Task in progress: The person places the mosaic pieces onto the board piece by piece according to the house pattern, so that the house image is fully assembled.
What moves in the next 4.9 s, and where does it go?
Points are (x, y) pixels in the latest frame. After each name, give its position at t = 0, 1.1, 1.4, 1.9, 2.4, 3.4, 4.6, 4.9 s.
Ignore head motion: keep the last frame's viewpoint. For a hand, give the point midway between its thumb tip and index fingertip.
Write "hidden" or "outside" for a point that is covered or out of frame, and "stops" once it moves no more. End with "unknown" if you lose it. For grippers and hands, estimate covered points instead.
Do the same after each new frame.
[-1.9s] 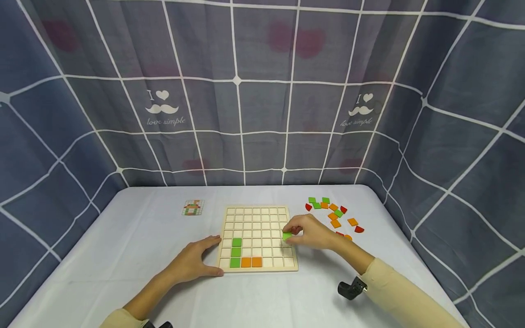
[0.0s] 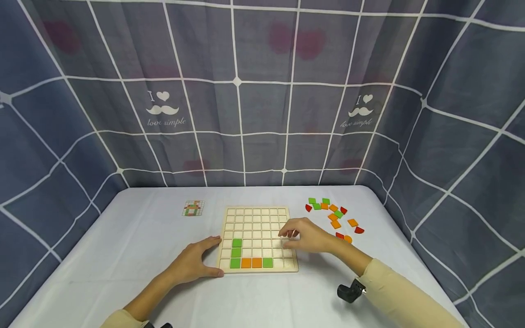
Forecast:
green square tile: (339, 214) (339, 214) (339, 214) (338, 214) (338, 214) (330, 211) (278, 234) (271, 242)
right hand: (280, 245) (330, 206) (336, 209) (338, 214) (338, 216) (329, 212) (277, 236) (269, 246)

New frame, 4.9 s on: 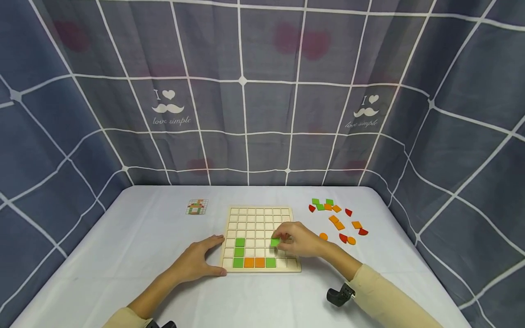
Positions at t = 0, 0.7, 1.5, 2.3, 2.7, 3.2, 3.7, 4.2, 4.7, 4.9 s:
green square tile: (275, 242) (270, 252) stops
green square tile: (321, 207) (321, 207) (321, 207) (321, 207) (321, 207) (320, 206) (319, 209) (313, 205) (290, 218) (282, 226)
right hand: (272, 246) (267, 256) (266, 254) (289, 212) (311, 198) (320, 208) (320, 211) (314, 208) (290, 221) (282, 230)

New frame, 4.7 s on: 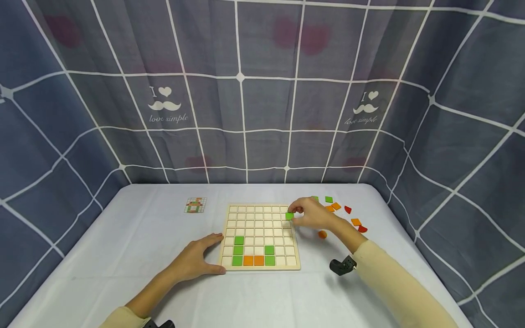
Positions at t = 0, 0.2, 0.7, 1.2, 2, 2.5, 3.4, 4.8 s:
green square tile: (290, 216) (282, 225) (270, 239) stops
orange square tile: (338, 223) (338, 223) (338, 223) (338, 223) (338, 223) (338, 223) (339, 221) (309, 217)
right hand: (289, 219) (281, 228) (270, 243) (266, 242) (268, 243) (280, 236) (333, 225) (306, 219)

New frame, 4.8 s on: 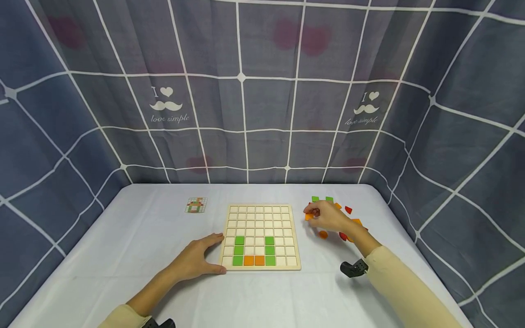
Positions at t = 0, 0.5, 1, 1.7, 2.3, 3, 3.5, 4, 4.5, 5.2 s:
orange square tile: (309, 217) (278, 220) (250, 229) (240, 231) stops
orange square tile: (333, 217) (333, 217) (333, 217) (333, 217) (333, 217) (333, 217) (333, 217) (333, 217) (328, 216) (293, 218)
right hand: (306, 220) (274, 222) (246, 231) (236, 233) (254, 224) (316, 214) (338, 217) (333, 219) (327, 217) (291, 220)

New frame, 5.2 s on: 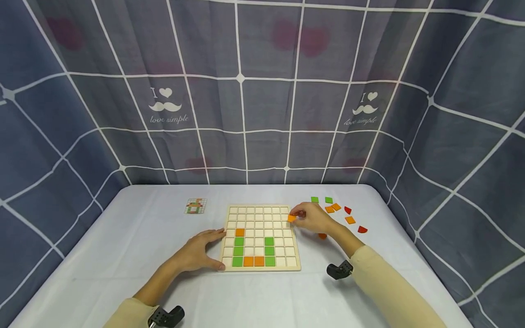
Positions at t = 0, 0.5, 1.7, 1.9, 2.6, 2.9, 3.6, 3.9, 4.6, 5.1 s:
orange square tile: (292, 219) (269, 222) (250, 232) stops
right hand: (290, 221) (265, 224) (246, 235) (247, 234) (271, 224) (288, 223) (329, 221) (343, 220) stops

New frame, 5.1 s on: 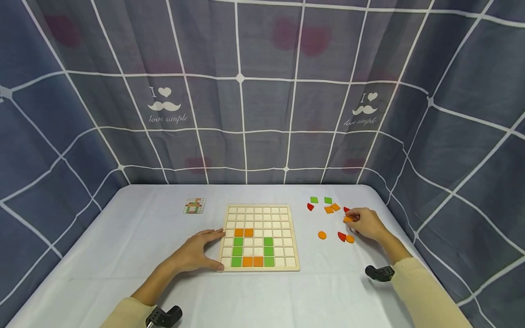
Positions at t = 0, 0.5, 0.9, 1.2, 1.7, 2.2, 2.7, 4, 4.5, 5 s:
orange square tile: (348, 220) (320, 214) (295, 218) (280, 223) (258, 230) stops
orange square tile: (329, 210) (329, 210) (329, 210) (329, 210) (329, 210) (329, 210) (329, 210) (328, 209) (328, 211) (311, 201)
right hand: (346, 221) (318, 216) (293, 220) (277, 225) (254, 233) (252, 234) (264, 225) (327, 212) (326, 211) (310, 203)

